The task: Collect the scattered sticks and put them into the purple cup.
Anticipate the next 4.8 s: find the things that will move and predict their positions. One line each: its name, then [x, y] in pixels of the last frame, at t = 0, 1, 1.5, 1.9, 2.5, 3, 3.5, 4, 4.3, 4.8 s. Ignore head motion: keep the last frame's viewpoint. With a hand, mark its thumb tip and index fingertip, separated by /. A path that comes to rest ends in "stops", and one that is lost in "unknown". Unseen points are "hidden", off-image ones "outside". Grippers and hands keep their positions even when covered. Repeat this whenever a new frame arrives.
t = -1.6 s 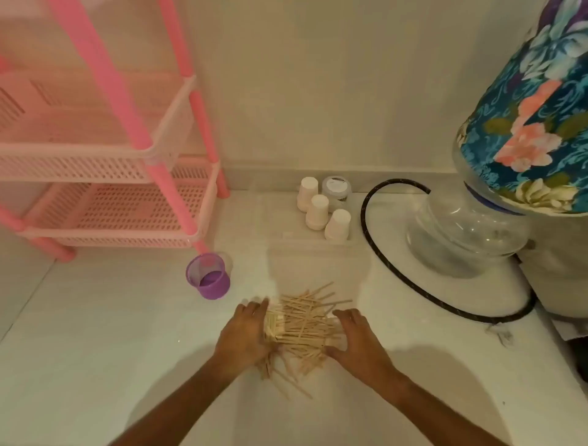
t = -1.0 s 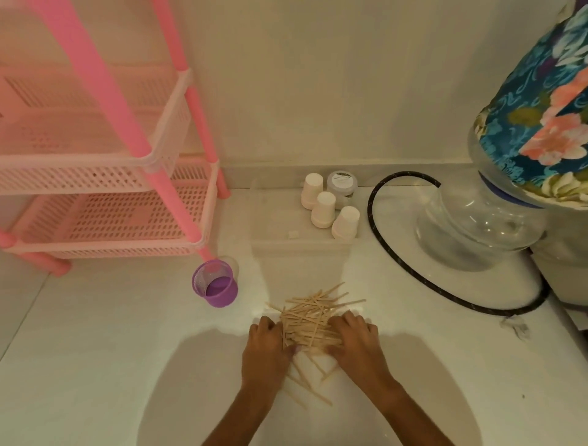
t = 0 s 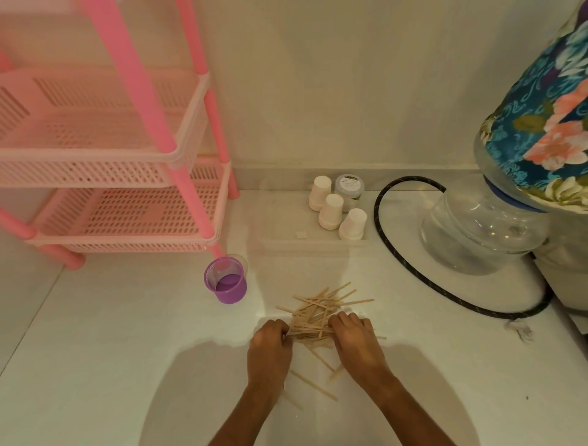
pile of wooden sticks: [314, 319] [309, 319] [309, 319] [309, 319] [309, 319] [309, 319] [309, 319] [309, 319] [303, 323] [298, 318]
small bunch of wooden sticks: [285, 334] [269, 323] [217, 283] [213, 272] [226, 283] [226, 283] hidden hidden hidden hidden
bunch of wooden sticks: [331, 328] [336, 317] [348, 305] [359, 288] [304, 238] [241, 255] [229, 280] stops
left hand: [286, 337]/[288, 333] [265, 308]/[274, 321] [188, 255]/[199, 276] [198, 238]/[210, 248] [170, 272]/[199, 273] [126, 306]/[163, 308] [139, 307]/[173, 312] [240, 342]/[238, 334] [306, 372]/[264, 328] [286, 352]/[282, 345]
right hand: [342, 343]/[333, 332] [343, 328]/[339, 318] [333, 297]/[355, 320] [340, 277]/[357, 306] [279, 218]/[292, 245] [219, 238]/[224, 259] [215, 244]/[221, 263] [317, 301]/[325, 281] [304, 346]/[312, 303] [323, 336]/[317, 326]

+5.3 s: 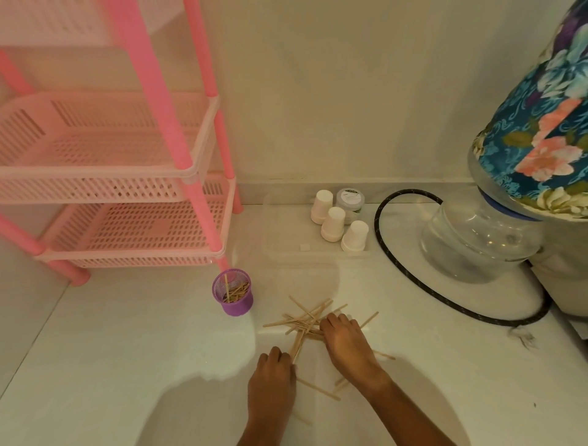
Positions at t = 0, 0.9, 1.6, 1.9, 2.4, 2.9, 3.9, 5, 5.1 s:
small bunch of wooden sticks: hidden [282, 343] [283, 338] [283, 336] [269, 331] [265, 334] [257, 329] [209, 346] [204, 346]
bunch of wooden sticks: hidden [333, 329] [332, 333] [331, 337] [336, 321] [335, 321] [338, 331] [257, 251] [243, 256]
left hand: [297, 384]/[291, 382] [281, 351]/[282, 355] [287, 350]/[290, 353] [286, 344]/[283, 357] [279, 334]/[273, 356] [276, 343]/[270, 362] [269, 336]/[263, 360] [227, 337]/[213, 368] [222, 339]/[209, 368]
right hand: [340, 348]/[327, 336] [355, 339]/[336, 333] [343, 350]/[337, 336] [345, 339]/[339, 330] [343, 320]/[335, 319] [343, 318]/[331, 317] [343, 294]/[340, 306] [241, 230]/[247, 255] [229, 233]/[233, 256]

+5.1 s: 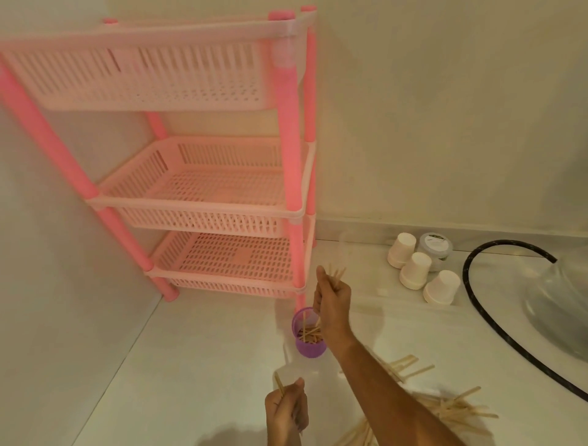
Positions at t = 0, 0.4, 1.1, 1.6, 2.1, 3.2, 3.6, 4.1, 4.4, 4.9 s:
pile of wooden sticks: [427, 406] [427, 406] [427, 406] [427, 406] [427, 406] [427, 406] [429, 400] [424, 396] [418, 391] [418, 391]
small bunch of wooden sticks: [281, 386] [275, 385] [277, 365] [281, 317] [311, 325] [313, 330] hidden hidden hidden hidden
bunch of wooden sticks: [327, 296] [316, 314] [315, 331] [315, 331] [315, 331] [315, 331] hidden hidden hidden hidden
bunch of wooden sticks: hidden hidden hidden hidden hidden hidden hidden [415, 398] [413, 388] [426, 379]
left hand: [305, 385]/[293, 416] [298, 378]/[292, 409] [298, 356]/[296, 386] [298, 311]/[296, 337] [309, 298]/[307, 315] outside/[362, 430] [376, 430]/[370, 433] [366, 420]/[366, 425] [361, 411]/[363, 416] [359, 419]/[369, 417]
right hand: [318, 272]/[322, 296] [308, 286]/[313, 312] [315, 299]/[312, 306] [361, 318]/[360, 320] [440, 404]/[436, 407] [430, 438]/[461, 401] [426, 432]/[428, 389] [455, 426]/[430, 408] [457, 428]/[429, 403] [436, 386]/[435, 394]

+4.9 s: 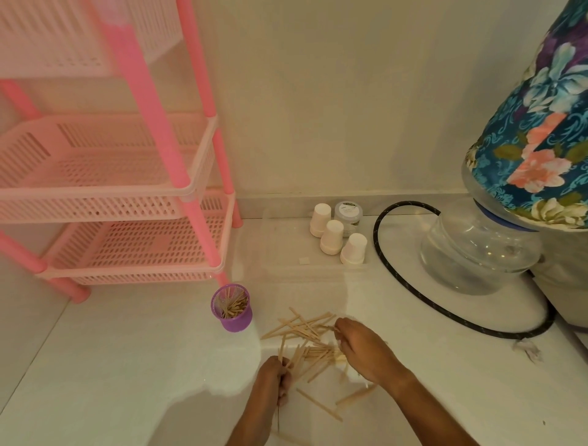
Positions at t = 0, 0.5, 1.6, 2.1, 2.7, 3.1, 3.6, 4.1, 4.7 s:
small bunch of wooden sticks: [280, 366] [270, 354] [240, 372] [225, 376] [220, 363] [207, 333] [208, 285] [231, 298] [227, 298]
bunch of wooden sticks: [336, 330] [364, 302] [269, 248] [244, 268] [231, 299] [234, 302] [234, 302] hidden hidden
left hand: [278, 377]/[287, 372] [282, 352]/[280, 371] [249, 384]/[250, 387] [238, 392]/[232, 393] [240, 373]/[231, 375] [224, 328]/[218, 346] [218, 270]/[214, 286] [220, 270]/[229, 288] [171, 316]/[193, 324]
right hand: [341, 334]/[340, 341] [350, 295]/[364, 323] [251, 231]/[252, 260] [233, 250]/[233, 276] [227, 270]/[226, 282] [273, 268]/[270, 278] [364, 339]/[359, 347] [318, 313]/[317, 316] [284, 281]/[281, 284]

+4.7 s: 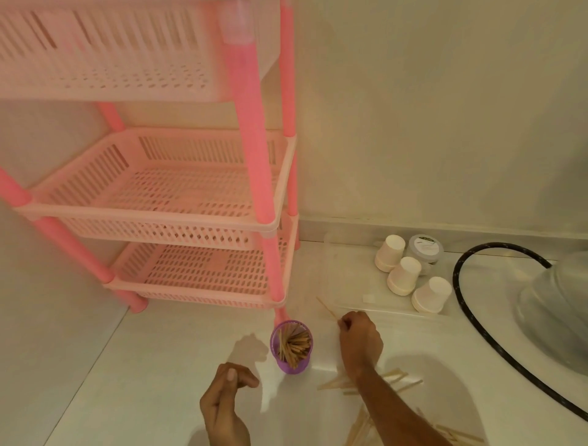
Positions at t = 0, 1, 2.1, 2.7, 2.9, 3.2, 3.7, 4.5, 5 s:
pile of wooden sticks: [390, 391] [390, 391] [392, 418] [388, 413] [390, 413] [390, 408] [392, 411] [366, 411] [366, 411]
single wooden stick: [330, 310] [299, 346] hidden hidden hidden hidden hidden hidden hidden
small bunch of wooden sticks: hidden hidden hidden hidden hidden hidden [370, 399] [359, 392] [339, 388]
small bunch of wooden sticks: hidden hidden hidden hidden hidden [423, 434] [424, 413] [438, 406] [419, 364]
left hand: [233, 358]/[254, 371] [268, 357]/[277, 363] outside/[363, 408] outside/[361, 413] [389, 441]/[372, 415] [377, 436]/[374, 428] [377, 420]/[372, 420] [365, 393]/[370, 392] [339, 392]/[350, 405]
right hand: [347, 322]/[344, 325] [322, 338]/[317, 343] outside/[435, 429] outside/[431, 416] outside/[433, 427] [416, 439]/[428, 429] [438, 427]/[430, 423] [445, 412]/[447, 426] [409, 365]/[417, 397]

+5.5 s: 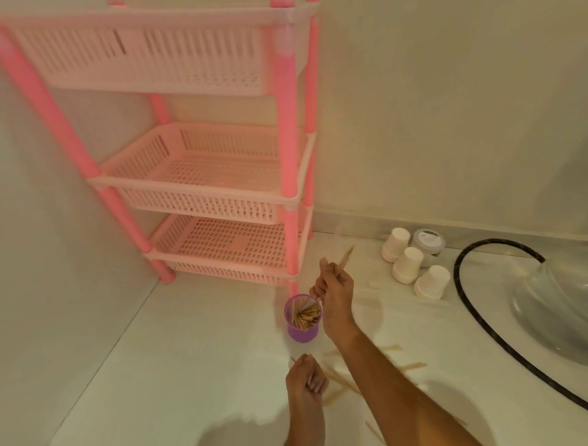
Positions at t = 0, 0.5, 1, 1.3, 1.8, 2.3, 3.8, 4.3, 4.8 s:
pile of wooden sticks: [345, 379] [345, 379] [345, 379] [345, 379] [380, 373] [372, 362] [398, 370] stops
small bunch of wooden sticks: [300, 366] [277, 362] [289, 303] [307, 309] [310, 314] hidden hidden hidden hidden
small bunch of wooden sticks: [337, 271] [304, 307] [308, 312] hidden hidden hidden hidden hidden hidden
small bunch of wooden sticks: hidden hidden hidden hidden hidden hidden [402, 358] [416, 361] [419, 361]
left hand: [315, 358]/[308, 380] [291, 348]/[287, 369] [267, 271]/[276, 303] [304, 280]/[301, 300] [368, 372]/[361, 366] [358, 396]/[340, 355] [355, 354]/[354, 349] [357, 363]/[365, 370] [358, 351]/[353, 371]
right hand: [319, 264]/[328, 284] [299, 280]/[299, 294] [372, 308]/[366, 324] [425, 349]/[414, 362] [390, 402]/[410, 361] [394, 394]/[388, 371] [399, 362]/[413, 375] [415, 368]/[405, 372] [399, 346]/[417, 375]

